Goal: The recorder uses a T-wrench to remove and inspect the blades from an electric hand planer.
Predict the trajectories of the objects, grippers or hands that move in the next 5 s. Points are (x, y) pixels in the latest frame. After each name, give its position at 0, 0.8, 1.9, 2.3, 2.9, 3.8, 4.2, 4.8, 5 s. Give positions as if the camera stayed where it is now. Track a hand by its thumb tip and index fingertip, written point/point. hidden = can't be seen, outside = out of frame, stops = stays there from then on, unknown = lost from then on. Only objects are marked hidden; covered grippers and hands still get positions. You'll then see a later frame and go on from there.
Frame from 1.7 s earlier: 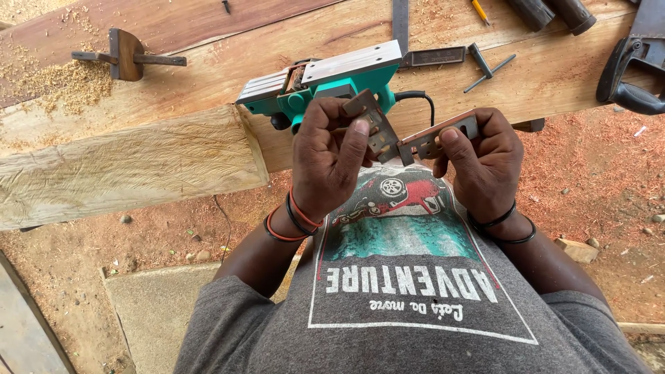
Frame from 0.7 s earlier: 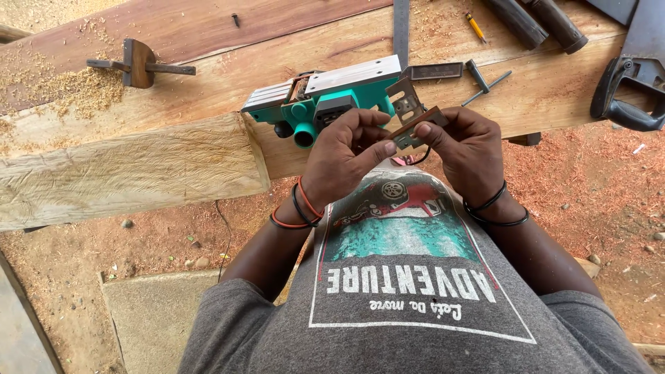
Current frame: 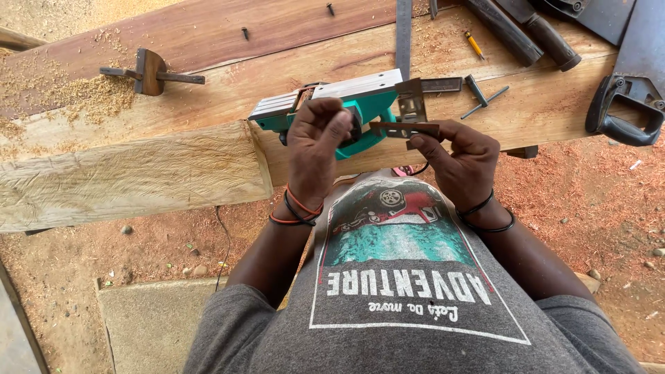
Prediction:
slotted metal planer blade: (412, 102) (382, 109) (419, 153) (425, 168) (430, 150) (395, 183) (390, 185) stops
slotted metal planer blade: (405, 129) (387, 135) (334, 136) (336, 134) (349, 125) (369, 134) (378, 138) stops
left hand: (348, 120)/(344, 109) (401, 151)/(368, 113) (292, 123)/(355, 125) (329, 132)/(350, 133) (359, 144)/(354, 125) (361, 151)/(365, 127) (368, 154)/(371, 129) (366, 156)/(370, 136) (365, 158)/(371, 137)
right hand: (416, 142)/(416, 132) (390, 152)/(395, 128) (440, 131)/(428, 131) (420, 159)/(416, 156) (445, 132)/(419, 121) (387, 193)/(386, 178) (385, 190)/(388, 190) stops

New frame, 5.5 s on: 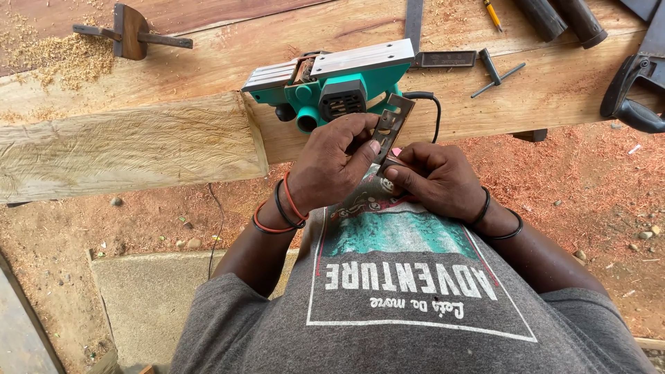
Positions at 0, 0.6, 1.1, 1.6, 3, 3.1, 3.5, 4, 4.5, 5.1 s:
slotted metal planer blade: (397, 166) (400, 161) (403, 155) (395, 158) (405, 142) (405, 142) (405, 141) (450, 104) (401, 138) (394, 146)
slotted metal planer blade: (390, 129) (390, 133) (387, 139) (379, 117) (380, 127) (380, 127) (377, 129) (372, 135) stops
left hand: (375, 144)/(383, 122) (372, 148)/(384, 129) (372, 151)/(383, 130) (366, 133)/(373, 109) (362, 141)/(369, 118) (362, 142)/(369, 118) (357, 144)/(369, 125) (356, 148)/(367, 137) stops
right hand: (391, 174)/(396, 171) (396, 168)/(398, 169) (399, 158)/(403, 163) (397, 171)/(398, 166) (414, 140)/(412, 148) (415, 140)/(412, 149) (415, 139)/(412, 150) (468, 104)/(456, 119) (410, 137)/(408, 150) (404, 145)/(401, 154)

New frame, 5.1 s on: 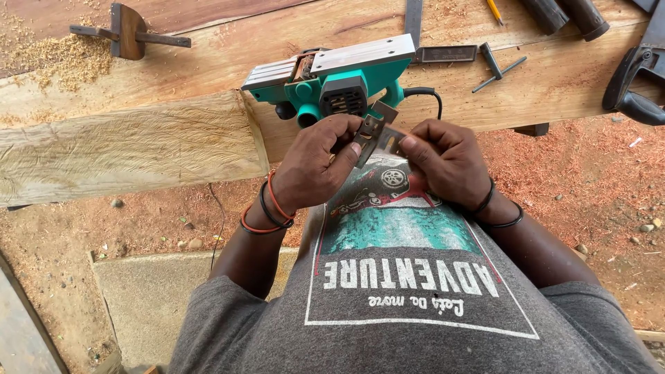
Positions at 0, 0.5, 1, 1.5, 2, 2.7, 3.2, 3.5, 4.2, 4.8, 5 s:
slotted metal planer blade: (397, 141) (402, 135) (394, 147) (395, 144) (394, 140) (390, 141) (390, 134) (407, 107) (447, 100) (431, 130) (385, 155)
slotted metal planer blade: (372, 134) (371, 134) (373, 133) (371, 135) (367, 135) (364, 133) (362, 133) (364, 131) (323, 141) (351, 159) (344, 160)
left hand: (356, 146)/(366, 129) (355, 147)/(366, 130) (356, 145)/(368, 129) (355, 147)/(367, 132) (353, 148)/(364, 133) (350, 146)/(360, 130) (349, 143)/(359, 129) (350, 144)/(360, 129) (319, 162)/(335, 146) (339, 175)/(358, 161) (335, 179)/(349, 163)
right hand: (406, 141)/(404, 150) (411, 135)/(409, 145) (405, 146)/(404, 156) (404, 144)/(402, 153) (404, 139)/(400, 149) (402, 138)/(398, 149) (401, 133)/(399, 145) (422, 110)/(415, 122) (444, 101)/(449, 91) (390, 141)/(389, 91) (351, 189)/(335, 98)

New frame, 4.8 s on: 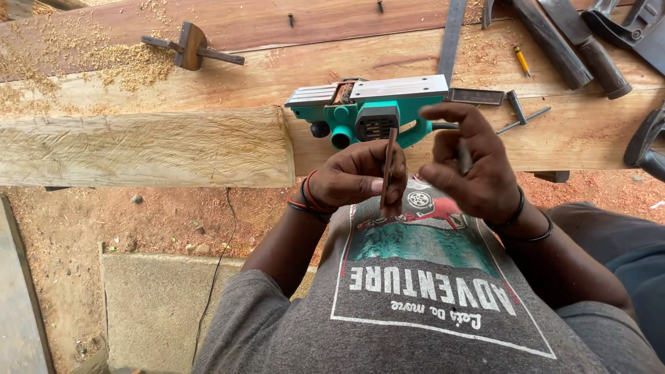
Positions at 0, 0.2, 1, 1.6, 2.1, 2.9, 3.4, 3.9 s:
slotted metal planer blade: (464, 155) (423, 171) (417, 151) (430, 130) (442, 116) (459, 141) (454, 164) (450, 172)
slotted metal planer blade: (390, 171) (384, 172) (381, 165) (387, 166) (386, 150) (387, 162) (401, 169) (408, 173)
left hand: (377, 184)/(395, 174) (373, 187)/(386, 176) (372, 179)/(385, 164) (376, 180)/(389, 165) (381, 167)/(389, 149) (340, 130)/(385, 139) (388, 169)/(408, 157) (393, 172)/(411, 158)
right hand: (426, 161)/(429, 117) (388, 198)/(383, 117) (381, 171)/(380, 117) (395, 143)/(388, 124) (411, 127)/(398, 113) (415, 143)/(414, 134) (423, 189)/(408, 121) (413, 201)/(409, 123)

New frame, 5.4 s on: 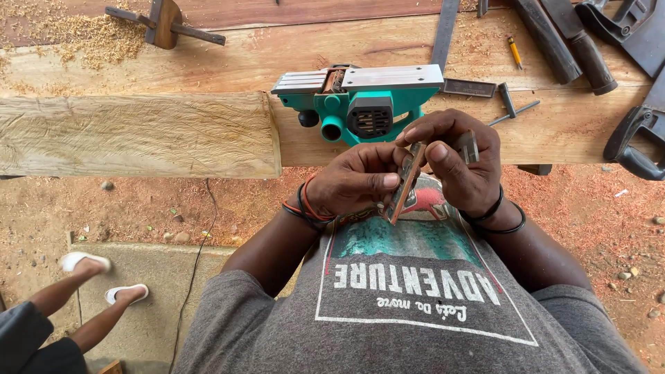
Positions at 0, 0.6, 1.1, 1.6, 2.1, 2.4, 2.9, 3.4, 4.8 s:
slotted metal planer blade: (468, 148) (458, 152) (456, 155) (451, 163) (479, 130) (466, 143) (408, 151) (394, 175) (398, 193)
slotted metal planer blade: (405, 182) (403, 176) (402, 175) (405, 171) (378, 142) (395, 147) (361, 133) (368, 148) (380, 159)
left hand: (393, 178)/(413, 170) (390, 171)/(412, 164) (392, 170)/(409, 163) (393, 167)/(413, 155) (372, 148)/(389, 135) (424, 164)/(426, 148) (376, 127)/(393, 126) (381, 149)/(397, 146) (394, 160)/(408, 159)
right hand: (442, 149)/(414, 137) (418, 164)/(411, 130) (412, 176)/(411, 127) (411, 186)/(411, 123) (529, 98)/(453, 79) (530, 131)/(466, 68) (409, 170)/(424, 131) (400, 213)/(400, 129) (410, 171)/(409, 154)

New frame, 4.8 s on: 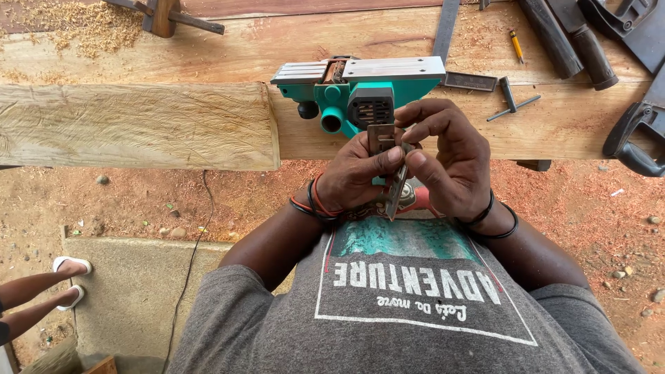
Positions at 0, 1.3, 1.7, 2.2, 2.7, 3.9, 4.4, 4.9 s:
slotted metal planer blade: (399, 182) (392, 171) (397, 174) (426, 191) (457, 220) (347, 131) (316, 129) (303, 71)
slotted metal planer blade: (381, 148) (376, 144) (378, 148) (399, 160) (427, 190) (297, 151) (275, 163) (267, 120)
left hand: (396, 149)/(409, 148) (386, 138)/(403, 137) (390, 142)/(405, 140) (418, 162)/(427, 156) (454, 196)/(456, 196) (320, 138)/(325, 135) (284, 148)/(293, 142) (226, 103)/(278, 83)
right hand: (412, 158)/(411, 142) (390, 190)/(401, 126) (393, 218)/(405, 131) (425, 234)/(435, 149) (472, 215)/(461, 182) (370, 151)/(360, 148) (339, 117)/(329, 128) (313, 46)/(311, 60)

